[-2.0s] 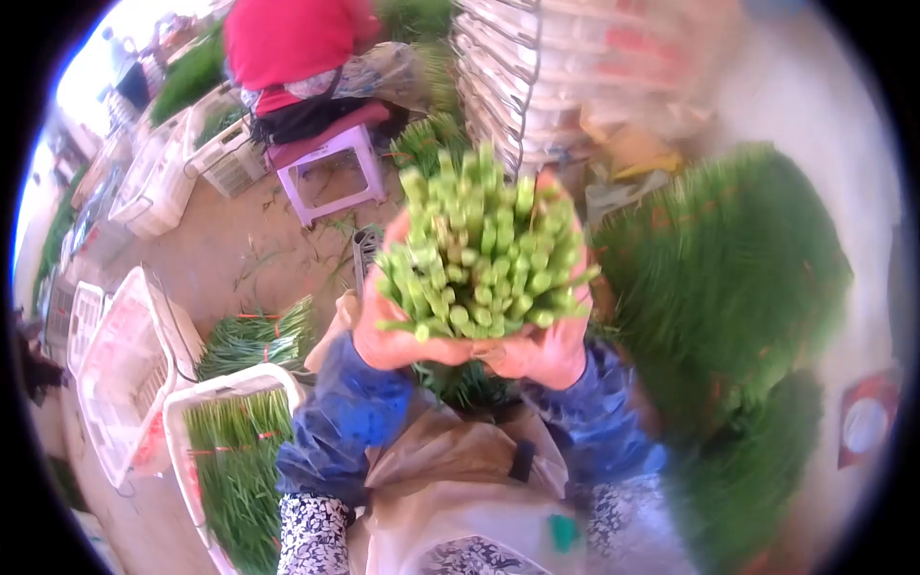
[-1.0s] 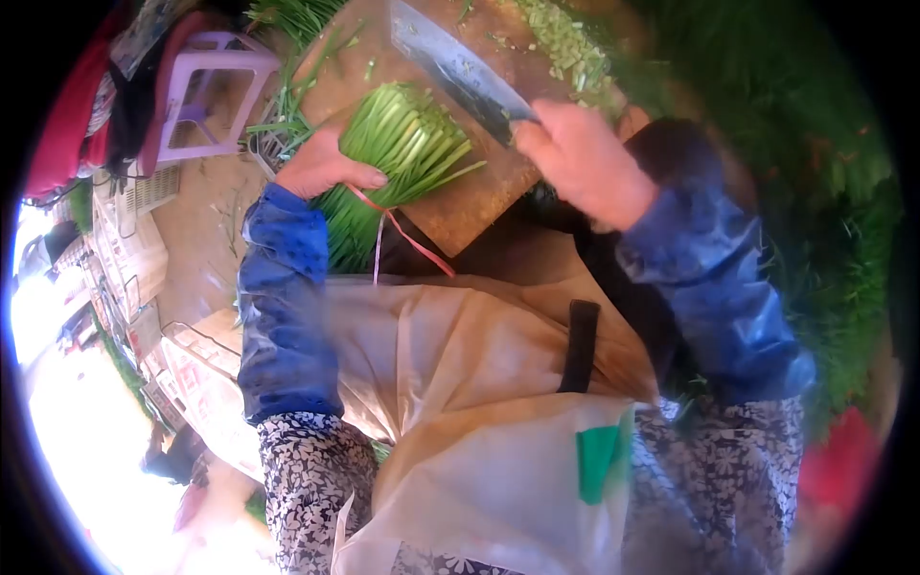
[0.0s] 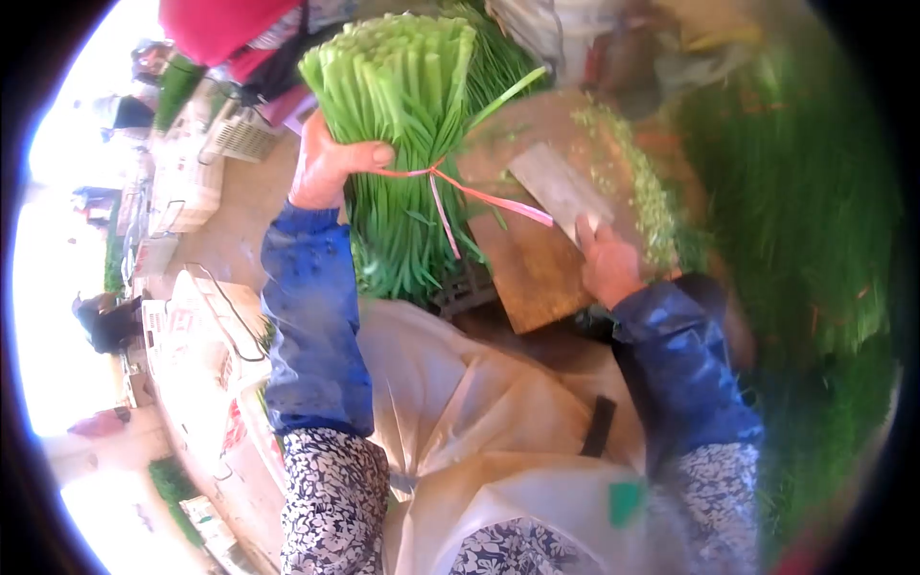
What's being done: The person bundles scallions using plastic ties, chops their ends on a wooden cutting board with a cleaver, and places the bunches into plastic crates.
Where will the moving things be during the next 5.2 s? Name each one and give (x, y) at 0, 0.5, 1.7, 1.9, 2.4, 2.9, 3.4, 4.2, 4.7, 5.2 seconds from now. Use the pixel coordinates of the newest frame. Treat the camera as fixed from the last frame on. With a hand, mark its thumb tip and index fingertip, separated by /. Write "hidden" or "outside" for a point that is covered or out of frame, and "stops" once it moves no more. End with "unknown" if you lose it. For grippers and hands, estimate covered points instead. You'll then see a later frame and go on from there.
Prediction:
tied bunch of scallions: (400, 151) (347, 132) (389, 254) (392, 257) (460, 205) (372, 229) (406, 369) (393, 368) (394, 367) (418, 353)
left hand: (392, 155)/(393, 94) (304, 167)/(310, 105) (366, 274)/(362, 199) (374, 276)/(371, 202) (485, 300)/(404, 177) (327, 326)/(232, 99) (436, 410)/(351, 328) (454, 373)/(413, 322) (459, 370)/(445, 340) (461, 373)/(433, 332)
right hand: (592, 250)/(583, 208) (437, 121)/(442, 67) (398, 136)/(387, 173) unknown

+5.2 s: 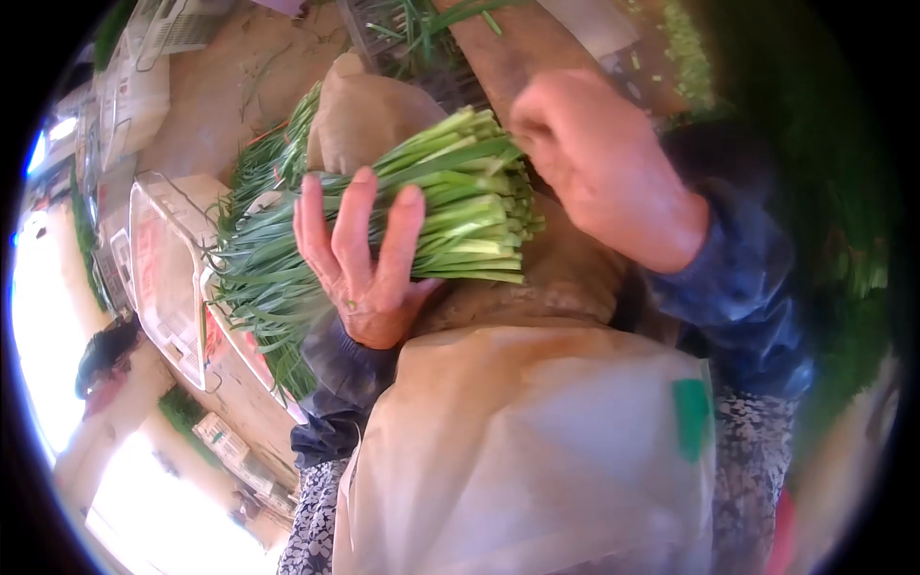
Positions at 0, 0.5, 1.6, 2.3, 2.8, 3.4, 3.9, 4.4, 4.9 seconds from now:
tied bunch of scallions: (395, 218) (399, 209) (380, 220) (415, 198) (400, 198) (397, 199) (394, 205) (394, 208) (405, 200)
left hand: (457, 240)/(416, 185) (459, 238)/(395, 175) (446, 235)/(430, 179) (453, 239)/(374, 169) (414, 259)/(348, 155) (420, 254)/(388, 149) (422, 253)/(402, 158) (420, 255)/(411, 169) (426, 252)/(407, 168)
right hand: (527, 152)/(525, 134) (563, 186)/(512, 87) (511, 163)/(475, 113) (512, 173)/(494, 133) (526, 100)/(524, 82) (499, 75)/(496, 69) (468, 119)/(486, 108) (468, 123)/(472, 114) (656, 85)/(634, 33)

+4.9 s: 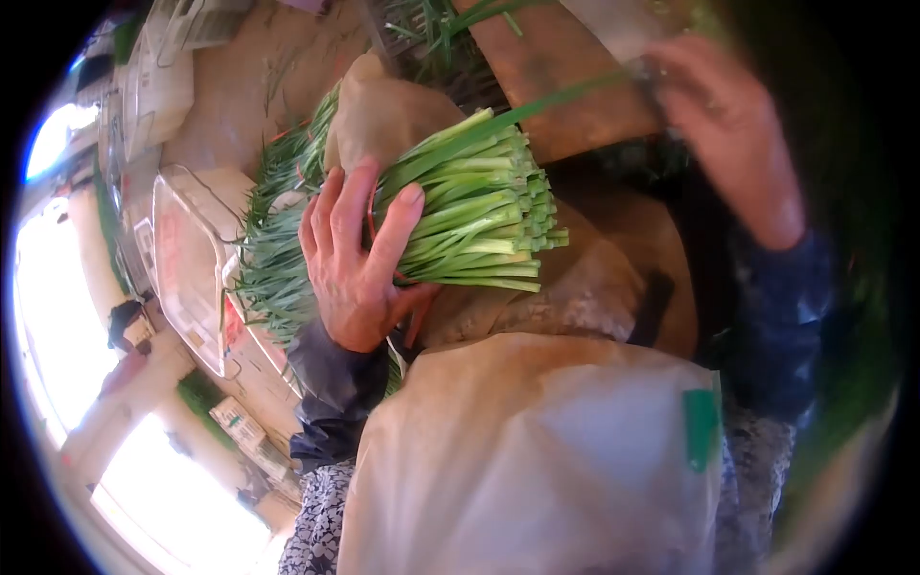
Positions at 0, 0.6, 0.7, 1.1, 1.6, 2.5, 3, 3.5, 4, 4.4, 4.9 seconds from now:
tied bunch of scallions: (417, 216) (409, 225) (402, 225) (403, 231) (378, 192) (378, 186) (369, 188) (391, 177) (358, 194) (382, 188) (393, 202)
left hand: (439, 266)/(418, 186) (436, 264)/(416, 187) (435, 266)/(420, 188) (436, 271)/(427, 192) (381, 278)/(320, 156) (382, 273)/(338, 150) (381, 265)/(343, 141) (384, 260)/(345, 141) (397, 283)/(315, 136) (389, 253)/(322, 139) (349, 212)/(324, 108)
right hand: (681, 100)/(657, 42) (751, 99)/(736, 75) (625, 121)/(603, 88) (509, 176)/(509, 160) (772, 118)/(776, 116) (474, 36)/(476, 23) (415, 97)/(400, 83) (664, 45)/(661, 28) (389, 116)/(377, 93) (465, 104)/(461, 91) (438, 145)/(439, 137)

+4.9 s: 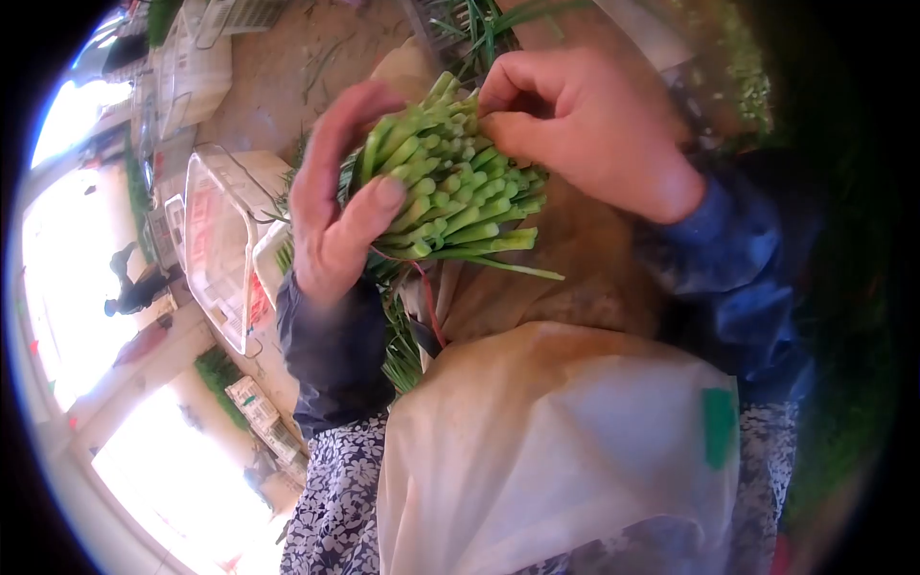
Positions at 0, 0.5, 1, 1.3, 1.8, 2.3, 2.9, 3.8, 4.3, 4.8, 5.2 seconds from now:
tied bunch of scallions: (438, 184) (457, 177) (444, 170) (453, 173) (507, 174) (494, 166) (466, 172) (474, 173) (466, 171) (445, 167) (416, 190)
left hand: (399, 187)/(375, 93) (464, 192)/(446, 106) (456, 136)/(432, 97) (469, 137)/(440, 99) (486, 134)/(472, 96) (475, 120)/(447, 86) (450, 276)/(356, 107) (478, 259)/(413, 120) (454, 257)/(397, 113) (441, 244)/(389, 104) (392, 288)/(341, 94)
right hand: (484, 134)/(485, 127) (524, 120)/(534, 98) (544, 185)/(524, 156) (541, 168)/(513, 149) (655, 171)/(647, 146) (570, 124)/(569, 114) (545, 137)/(538, 128) (691, 93)/(693, 81) (627, 76)/(637, 60) (581, 261)/(562, 242) (573, 237)/(571, 226)

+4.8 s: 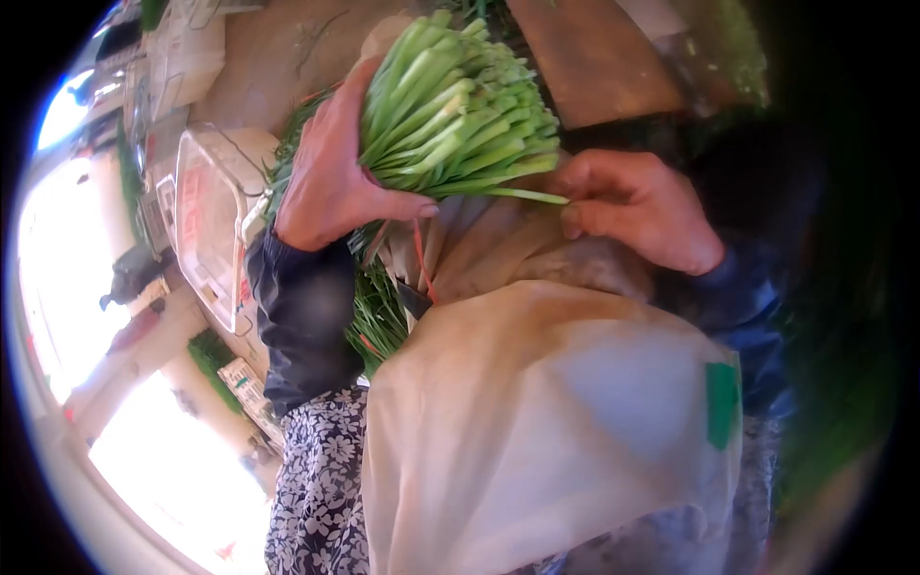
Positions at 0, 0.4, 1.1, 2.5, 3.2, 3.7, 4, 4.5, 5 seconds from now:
tied bunch of scallions: (431, 122) (399, 137) (284, 200) (378, 161) (389, 135) (393, 138) (319, 125) (185, 296) (141, 372)
white plastic crate with red print: (218, 223) (218, 223) (218, 223) (218, 223) (220, 239) (252, 258) (235, 289) (229, 252) (229, 252)
left hand: (426, 201)/(377, 61) (370, 238)/(326, 48) (442, 209)/(383, 64) (211, 225)/(196, 225) (242, 268)/(242, 264) (279, 282)/(275, 279) (256, 283)/(257, 288) (207, 327)/(169, 332) (140, 374)/(113, 389)
right hand: (574, 220)/(554, 201) (564, 193)/(563, 182) (410, 182)/(386, 163) (486, 233)/(465, 127) (467, 220)/(477, 133) (498, 202)/(496, 111) (444, 197)/(443, 112) (185, 256)/(211, 271) (209, 282)/(220, 261)

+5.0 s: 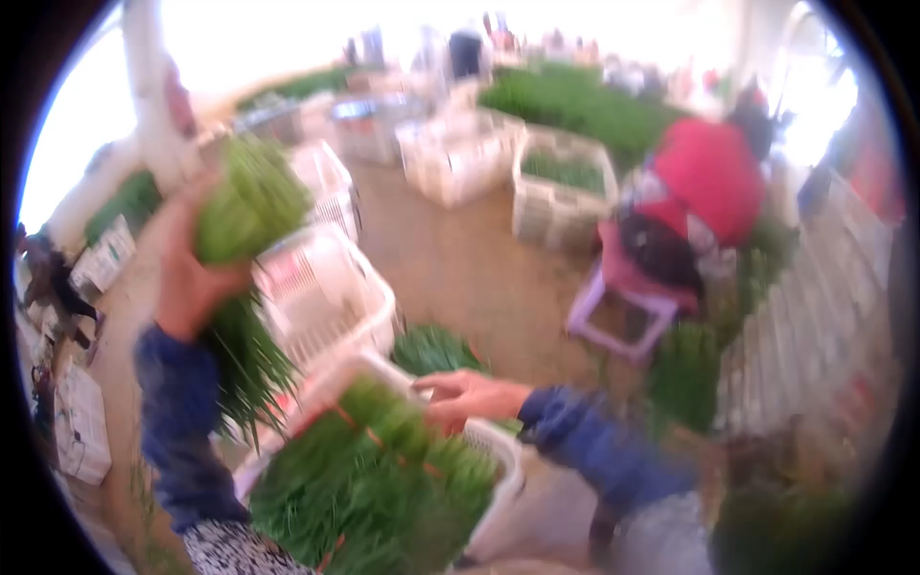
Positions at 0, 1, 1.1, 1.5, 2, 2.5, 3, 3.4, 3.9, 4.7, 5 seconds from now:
left hand: (232, 250)/(208, 174) (342, 328)/(337, 303) (325, 321)/(321, 300) (358, 274)/(352, 263) (614, 400)/(616, 386) (682, 477)/(692, 472) (669, 485)/(677, 482) (685, 501)/(691, 498) (712, 513)/(720, 512) (724, 568)/(735, 566) unknown
right hand: (427, 402)/(414, 383) (619, 378)/(618, 373) (636, 388)/(633, 381) (767, 528)/(763, 525) outside (736, 564)/(742, 560) (740, 543)/(747, 537) outside unknown

